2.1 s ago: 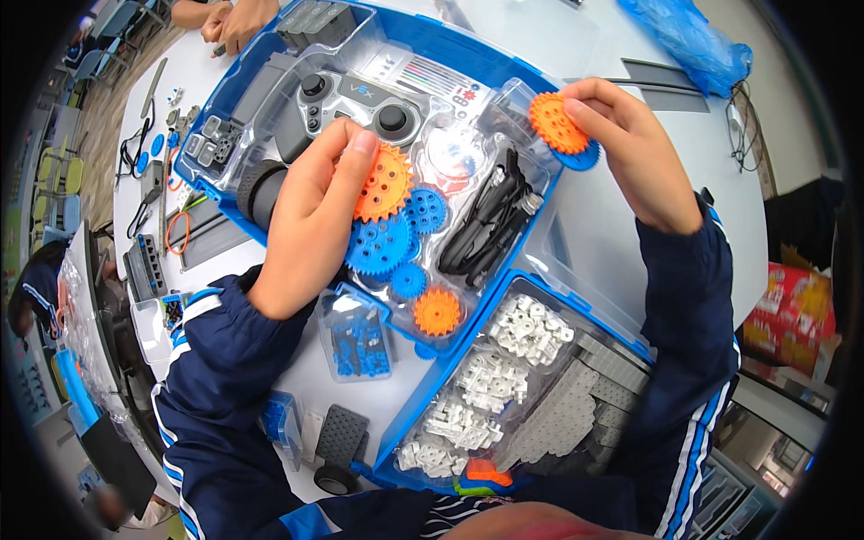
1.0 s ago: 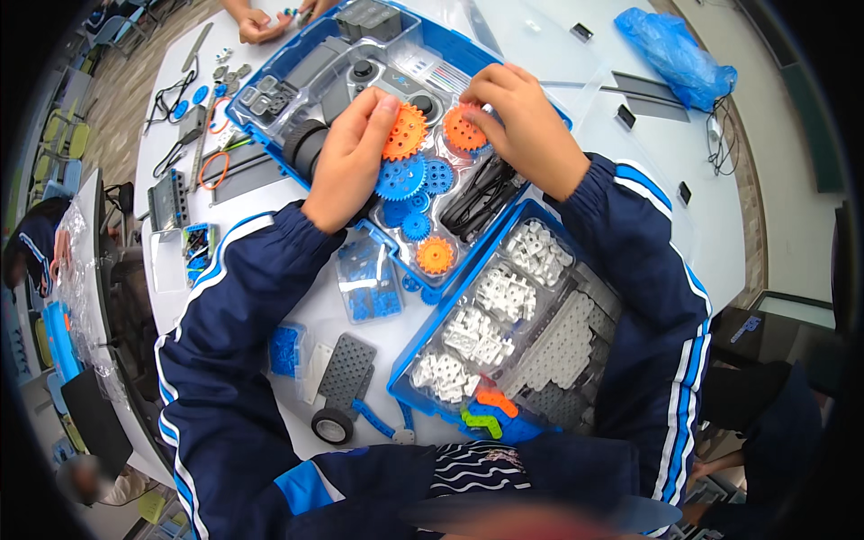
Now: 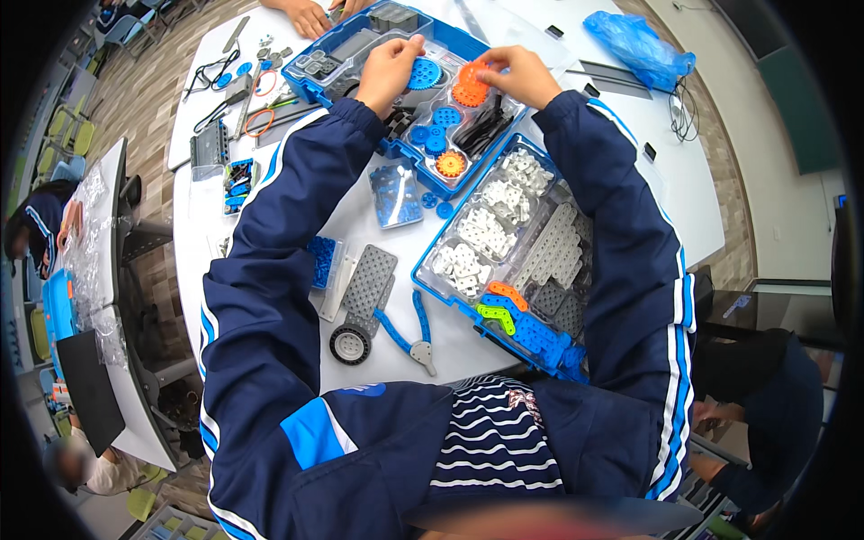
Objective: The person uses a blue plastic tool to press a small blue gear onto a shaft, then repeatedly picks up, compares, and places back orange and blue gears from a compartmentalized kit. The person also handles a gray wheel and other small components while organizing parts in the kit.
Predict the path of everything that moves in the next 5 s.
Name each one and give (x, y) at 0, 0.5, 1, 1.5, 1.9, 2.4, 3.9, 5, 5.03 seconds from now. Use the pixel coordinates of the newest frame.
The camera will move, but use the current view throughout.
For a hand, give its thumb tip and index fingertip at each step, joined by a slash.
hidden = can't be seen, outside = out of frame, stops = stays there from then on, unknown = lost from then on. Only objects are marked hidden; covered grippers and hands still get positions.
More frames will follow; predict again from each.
large orange gear: (468, 94) hidden hidden hidden hidden hidden hidden (515, 68) (513, 69)
large orange gear: (475, 76) (466, 93) (464, 97) (464, 97) (464, 97) (464, 97) (467, 91) (517, 62) (514, 63)
large blue gear: (421, 74) (435, 67) (467, 91) (465, 91) (461, 94) (465, 88) (447, 44) (470, 94) (469, 94)
left hand: (420, 35)/(425, 58) (436, 43)/(440, 58) (468, 78)/(456, 70) (458, 76)/(456, 71) (435, 70)/(443, 73) (426, 77)/(441, 75) (434, 46)/(427, 47) (456, 89)/(461, 79) (455, 85)/(460, 75)
right hand: (473, 75)/(477, 62) (478, 87)/(476, 77) (494, 84)/(488, 78) (494, 102)/(475, 95) (473, 103)/(456, 87) (471, 103)/(462, 85) (465, 96)/(477, 70) (510, 68)/(516, 53) (506, 70)/(511, 54)

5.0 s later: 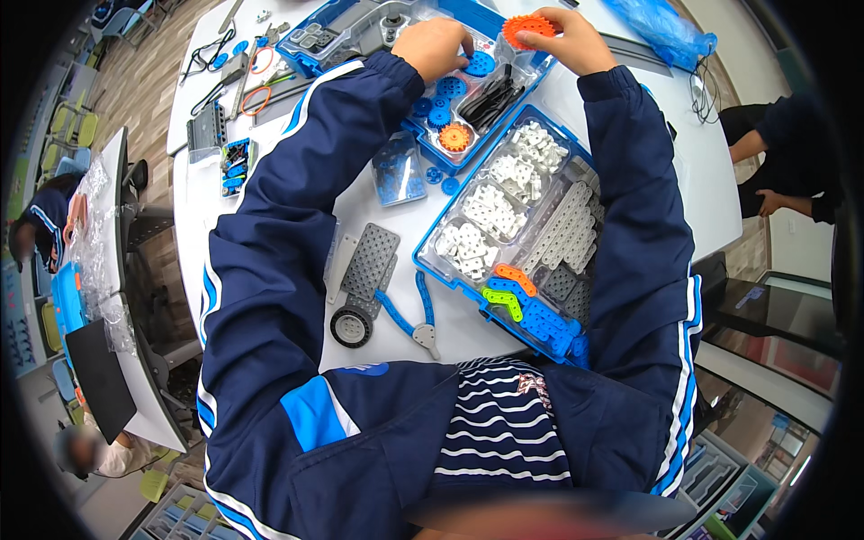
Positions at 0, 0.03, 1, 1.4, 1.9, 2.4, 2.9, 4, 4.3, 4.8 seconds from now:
large orange gear: (528, 30) (525, 31) (474, 63) stops
small blue pulley wheel: hidden hidden hidden hidden hidden hidden hidden hidden (469, 57) (461, 75)
left hand: (463, 58)/(469, 48) (462, 54)/(467, 44) (466, 60)/(470, 36) (462, 72)/(472, 46) (465, 70)/(474, 43) (468, 64)/(467, 32) (469, 69)/(470, 42) (472, 41)/(460, 30) (438, 85)/(432, 73) (426, 95)/(426, 84)
right hand: (521, 37)/(528, 21) (517, 39)/(522, 22) (496, 55)/(486, 43) (501, 51)/(491, 44) (499, 53)/(485, 41) (493, 57)/(479, 45) (497, 60)/(486, 47) (468, 68)/(456, 49) (474, 67)/(474, 50) (451, 91)/(447, 76)

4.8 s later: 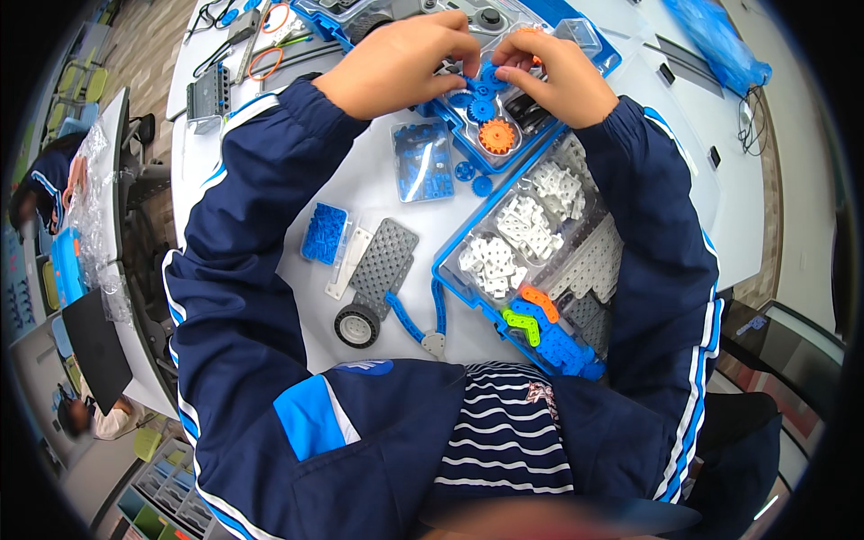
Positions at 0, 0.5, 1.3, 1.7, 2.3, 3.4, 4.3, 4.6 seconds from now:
small blue pulley wheel: (513, 61) (501, 79) (513, 85) (502, 88) hidden (527, 106) (514, 106) (511, 104)
small blue crown gear: hidden hidden (483, 115) (483, 115) (483, 115) (430, 74) (468, 105) (468, 104)
left hand: (468, 79)/(470, 65) (439, 71)/(447, 61) (442, 126)/(448, 106) (472, 133)/(477, 100) (460, 118)/(456, 107) (419, 78)/(412, 69) (458, 107)/(460, 91) (459, 103)/(461, 90)
right hand: (496, 76)/(493, 57) (487, 88)/(489, 73) (511, 75)/(501, 60) (506, 77)/(497, 69) (503, 85)/(492, 80) (515, 101)/(491, 93) (502, 113)/(489, 89) (502, 113)/(487, 87)

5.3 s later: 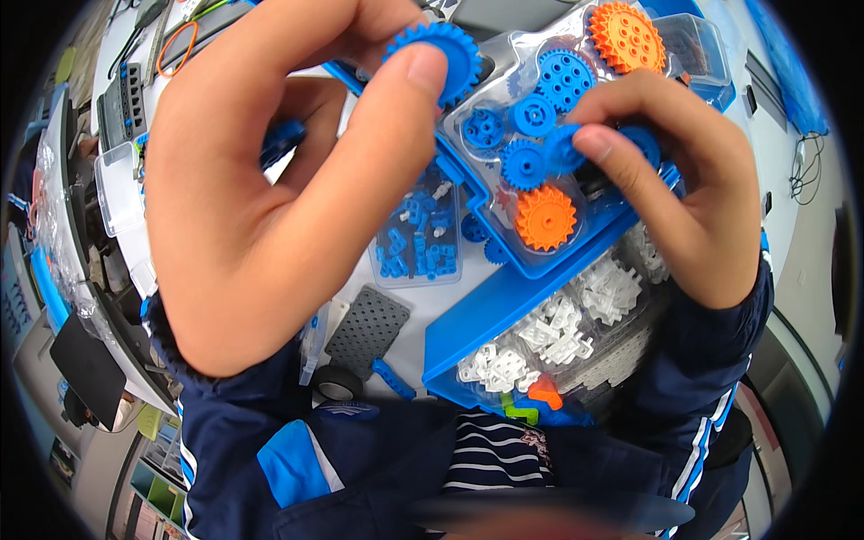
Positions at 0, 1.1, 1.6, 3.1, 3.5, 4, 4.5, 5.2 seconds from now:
small blue pulley wheel: (637, 146) (565, 114) (528, 118) (537, 119) (537, 119) hidden hidden hidden
small blue crown gear: (432, 63) (485, 126) (484, 114) (487, 101) (482, 91) (574, 252) (183, 474) hidden
small blue crown gear: (564, 148) hidden hidden (570, 84) (583, 86) (617, 165) hidden hidden
small blue wheel with pin: hidden hidden hidden hidden hidden hidden (277, 468) (294, 311)
left hand: (410, 68)/(400, 53) (456, 129)/(447, 105) (462, 113)/(446, 97) (469, 117)/(479, 69) (450, 95)/(459, 67) (678, 304)/(650, 174) (130, 475)/(154, 453) (301, 313)/(284, 297)
right hand: (591, 143)/(588, 125) (584, 119)/(574, 84) (568, 122)/(552, 95) (602, 94)/(596, 56) (611, 80)/(592, 47) (656, 165)/(653, 94) (486, 208)/(484, 202) (479, 166)/(489, 138)

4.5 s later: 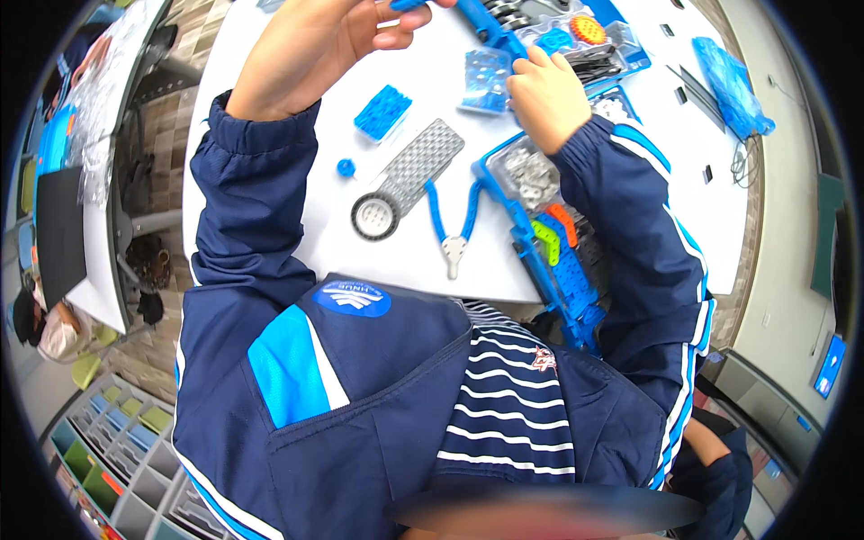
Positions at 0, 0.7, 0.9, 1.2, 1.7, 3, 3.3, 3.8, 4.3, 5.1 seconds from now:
small blue crown gear: (408, 4) hidden hidden hidden (298, 114) (336, 126) (339, 127) (332, 119) (341, 99) (362, 114)
small blue wheel with pin: (346, 167) (353, 157) (349, 158) (338, 153) (319, 92) (371, 104) (371, 106) (347, 88) (355, 92) (366, 97)
blue-handled plastic pliers: (454, 235) (454, 235) (454, 235) (454, 235) (447, 230) (436, 78) (430, 82) (439, 66) (423, 60) (450, 74)
left hand: outside (356, 162)/(342, 152) (353, 160)/(345, 150) (336, 155)/(350, 137) (334, 92)/(337, 73) (383, 120)/(390, 87) (385, 120)/(391, 87) (341, 90)/(367, 71) (362, 85)/(379, 84) (361, 98)/(392, 75)
right hand: (518, 94)/(518, 91) (506, 101)/(515, 83) (499, 96)/(509, 80) (501, 89)/(513, 76) (437, 215)/(458, 187) (414, 87)/(442, 47) (408, 87)/(434, 53) (469, 45)/(448, 48) (422, 52)/(433, 39) (423, 79)/(455, 48)

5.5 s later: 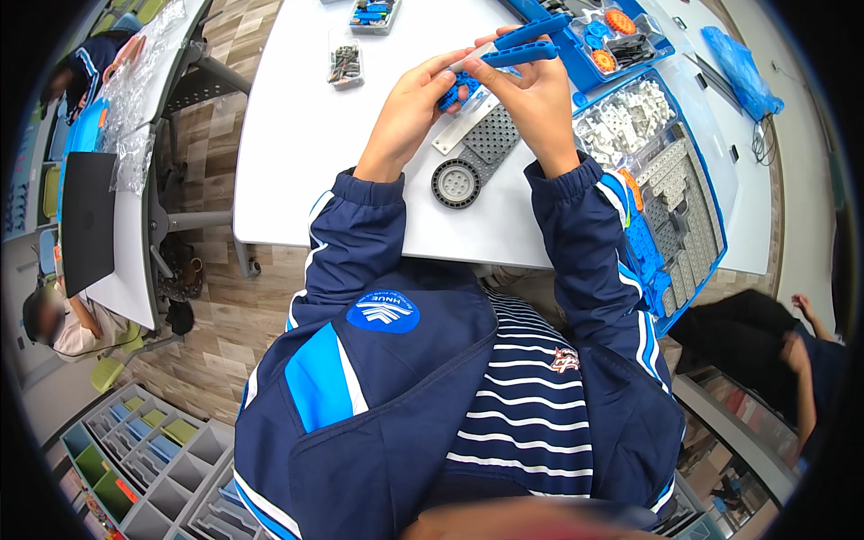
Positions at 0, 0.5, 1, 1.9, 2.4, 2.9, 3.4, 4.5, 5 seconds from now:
small blue crown gear: (447, 97) (439, 93) (463, 81) (383, 100) (410, 83) (434, 99) (429, 98) (426, 78) (423, 89)
blue-handled plastic pliers: (505, 50) (514, 42) (543, 50) (519, 76) (541, 86) (502, 55) (497, 57) (519, 41) (528, 53)
left hand: (454, 72)/(473, 57) (466, 74)/(466, 66) (484, 65)/(489, 65) (405, 63)/(409, 57) (441, 89)/(431, 80) (434, 77)/(460, 65) (435, 71)/(454, 65) (454, 62)/(461, 73) (428, 61)/(455, 62)
right hand: (471, 64)/(499, 33) (483, 55)/(508, 29) (554, 47)/(538, 43) (457, 85)/(533, 64) (505, 87)/(537, 70) (471, 65)/(507, 35) (473, 61)/(509, 34) (512, 35)/(519, 27) (512, 56)/(529, 35)

